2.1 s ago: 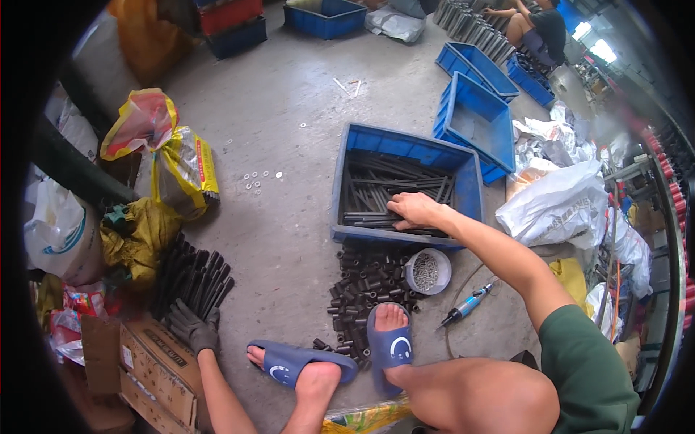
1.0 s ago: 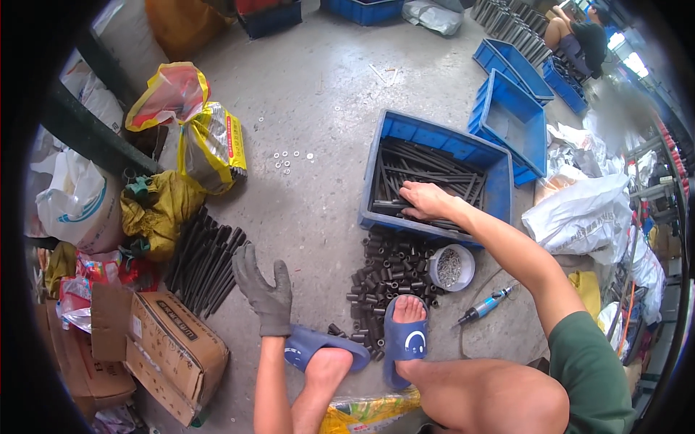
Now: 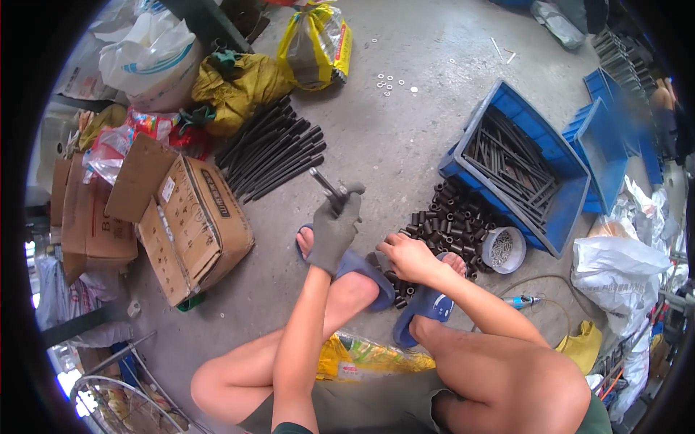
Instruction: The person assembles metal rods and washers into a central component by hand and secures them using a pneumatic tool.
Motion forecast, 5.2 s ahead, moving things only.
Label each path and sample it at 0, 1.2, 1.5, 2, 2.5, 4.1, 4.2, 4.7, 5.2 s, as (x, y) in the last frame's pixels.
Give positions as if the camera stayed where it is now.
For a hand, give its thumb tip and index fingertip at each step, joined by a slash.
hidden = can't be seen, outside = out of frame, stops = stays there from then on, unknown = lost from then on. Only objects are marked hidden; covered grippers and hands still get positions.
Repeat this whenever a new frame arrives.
bunch of black metal rods: (330, 189) (340, 202) (341, 206) (336, 197) (359, 223) (367, 211) (367, 212) (366, 207) (352, 206)
short black sleeve: hidden (380, 238) (384, 234) (384, 221) (384, 204) (365, 211) (366, 208) (367, 195) (368, 186)
left hand: (356, 196)/(360, 189) (352, 203)/(348, 192) (352, 202)/(350, 191) (348, 197)/(346, 187) (366, 218)/(367, 202) (374, 211)/(376, 198) (374, 211)/(377, 198) (369, 209)/(375, 197) (365, 208)/(361, 192)
right hand: (392, 259)/(384, 249) (373, 244)/(375, 236) (383, 244)/(378, 232) (372, 259)/(367, 256) (382, 216)/(379, 201) (372, 214)/(359, 203) (372, 212)/(363, 203) (377, 204)/(374, 203) (374, 259)/(384, 247)

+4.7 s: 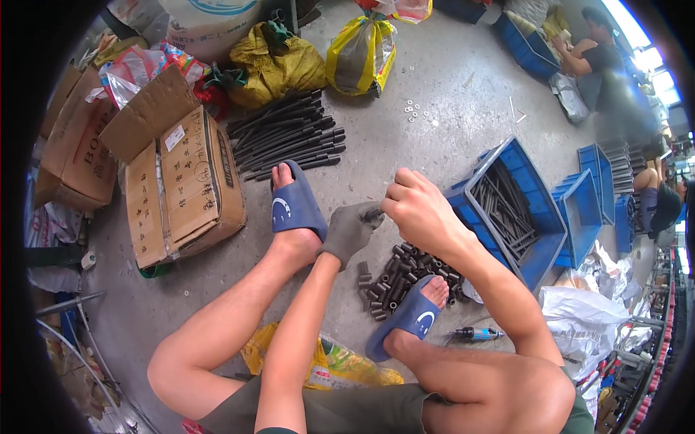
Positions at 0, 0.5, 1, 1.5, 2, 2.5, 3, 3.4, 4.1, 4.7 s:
bunch of black metal rods: (371, 217) (357, 213) (372, 225) (371, 226) (354, 222) (334, 216) (347, 224) (381, 239) (404, 234) (398, 233)
short black sleeve: (382, 205) (377, 198) (396, 213) (380, 213) (361, 213) (340, 213) (354, 220) (386, 239) (409, 234) hidden
small silver screw: hidden hidden hidden hidden hidden hidden hidden hidden (428, 230) (403, 220)
left hand: (374, 220)/(383, 209) (369, 218)/(369, 202) (380, 226)/(385, 211) (377, 230)/(386, 218) (362, 228)/(361, 219) (361, 216)/(353, 189) (369, 208)/(361, 213) (401, 226)/(394, 231) (421, 227)/(414, 211) (417, 228)/(413, 207)
right hand: (398, 214)/(395, 212) (362, 269)/(374, 260) (405, 262)/(407, 247) (388, 231)/(394, 221) (367, 228)/(370, 223) (382, 245)/(394, 211) (465, 291)/(467, 287) (493, 283)/(496, 278) (427, 231)/(423, 225) (402, 222)/(406, 215)

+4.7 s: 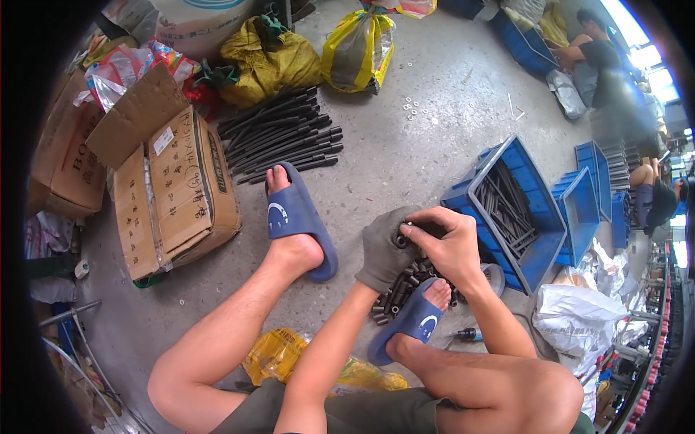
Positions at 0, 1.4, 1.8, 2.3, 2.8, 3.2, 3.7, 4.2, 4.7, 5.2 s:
bunch of black metal rods: (401, 238) (396, 229) (396, 227) (396, 229) (395, 233) (382, 232) (355, 225) (374, 224) (399, 233) (413, 228)
blue pneumatic screwdriver: (470, 335) (470, 335) (470, 335) (470, 335) (470, 335) (470, 335) (473, 332) (534, 321) (509, 215) (498, 216)
left hand: (420, 233)/(416, 211) (419, 226)/(407, 206) (416, 227)/(405, 207) (411, 225)/(405, 206) (409, 227)/(405, 210) (404, 223)/(394, 203) (390, 220)/(384, 206) (395, 218)/(393, 209) (422, 233)/(413, 220) (433, 229)/(418, 225)
right hand: (406, 228)/(410, 220) (411, 233)/(413, 227) (399, 242)/(404, 226) (400, 243)/(402, 233) (406, 247)/(405, 241) (437, 266)/(444, 253) (459, 322)/(456, 322) (540, 310)/(537, 307) (468, 206)/(469, 173) (441, 206)/(450, 183)

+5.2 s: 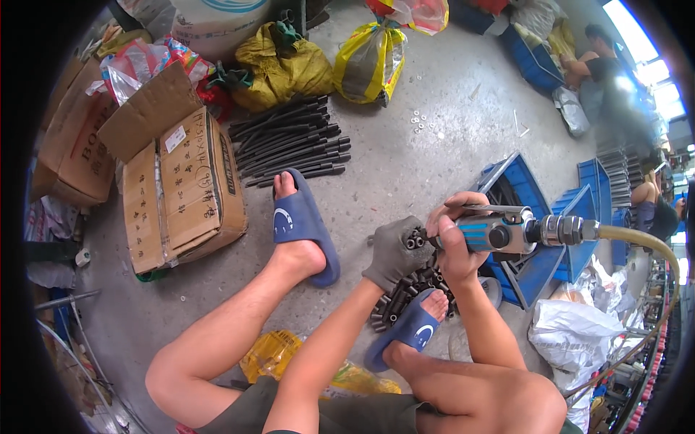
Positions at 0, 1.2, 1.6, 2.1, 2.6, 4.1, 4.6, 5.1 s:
bunch of black metal rods: (414, 240) (412, 240) (406, 238) (404, 238) (405, 238) (387, 257) (369, 254) (298, 134)
blue pneumatic screwdriver: (494, 232) (486, 229) (481, 226) (481, 244) (482, 233) (528, 299) (491, 347) (486, 341)
left hand: (433, 241)/(419, 237) (432, 236)/(422, 233) (426, 231)/(417, 229) (426, 238)/(411, 238) (427, 239)/(411, 236) (409, 249)/(397, 250) (384, 244)/(374, 245) (293, 140)/(299, 131)
right hand: (442, 220)/(451, 198) (436, 219)/(447, 197) (438, 213)/(448, 186) (449, 229)/(459, 216) (457, 222)/(462, 205) (540, 280)/(544, 254) (467, 369)/(464, 343) (488, 400)/(485, 376)

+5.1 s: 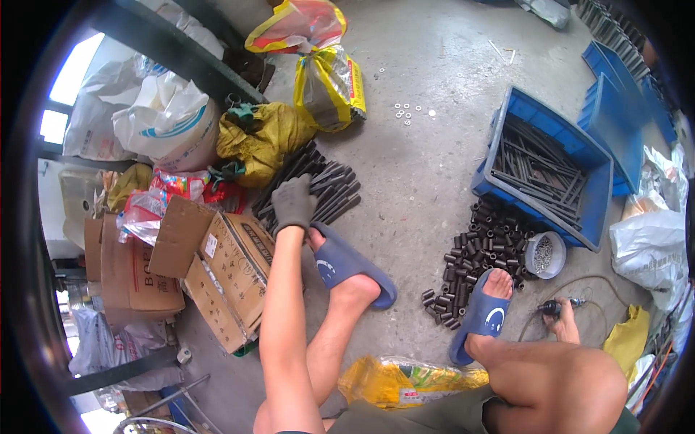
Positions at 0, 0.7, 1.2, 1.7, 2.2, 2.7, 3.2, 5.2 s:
bunch of black metal rods: hidden hidden hidden hidden (511, 127) (573, 133) (379, 228) (423, 255)
left hand: (307, 194)/(307, 184) (310, 211)/(301, 180) (307, 224)/(295, 214) (311, 209)/(302, 202) (395, 227)/(392, 219) (439, 243)/(433, 231) (407, 228)/(410, 218) (431, 256)/(430, 239)
right hand: (519, 404)/(514, 379) (543, 264)/(549, 249) (567, 192)/(568, 186) (531, 143)/(530, 124) (512, 136)/(514, 126) (564, 131)/(568, 131) (445, 235)/(443, 224) (430, 261)/(425, 245)

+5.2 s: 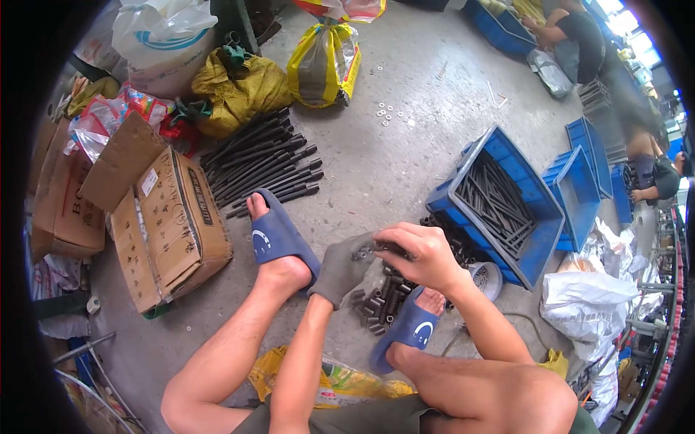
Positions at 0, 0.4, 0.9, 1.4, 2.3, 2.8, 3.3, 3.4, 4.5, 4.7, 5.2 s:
bunch of black metal rods: (364, 252) (366, 254) (374, 255) (373, 251) (360, 241) (366, 244) (365, 254) (366, 255) (328, 251) (336, 252) (358, 256)
short black sleeve: (382, 245) (390, 242) (386, 247) (384, 239) (380, 224) (388, 229) hidden hidden (336, 249) (343, 251) (365, 256)
short black sleeve: hidden hidden (406, 249) (383, 247) (369, 233) (377, 237) hidden hidden (325, 245) (333, 245) (355, 249)
short black sleeve: hidden hidden hidden hidden hidden (392, 268) (371, 251) (372, 252) (328, 258) (334, 259) (355, 262)
left hand: (372, 255)/(375, 237) (376, 254)/(384, 234) (374, 261)/(386, 237) (375, 254)/(388, 234) (370, 243)/(370, 229) (371, 248)/(374, 228) (373, 256)/(380, 240) (373, 257)/(380, 242) (359, 245)/(348, 238) (363, 237)/(350, 241) (381, 241)/(372, 246)
right hand: (377, 256)/(376, 239) (390, 252)/(389, 234) (409, 260)/(407, 240) (398, 256)/(395, 248) (401, 244)/(408, 229) (396, 286)/(395, 272) (378, 257)/(372, 242) (379, 258)/(375, 244) (484, 272)/(487, 268) (468, 281)/(472, 271) (479, 283)/(481, 275)

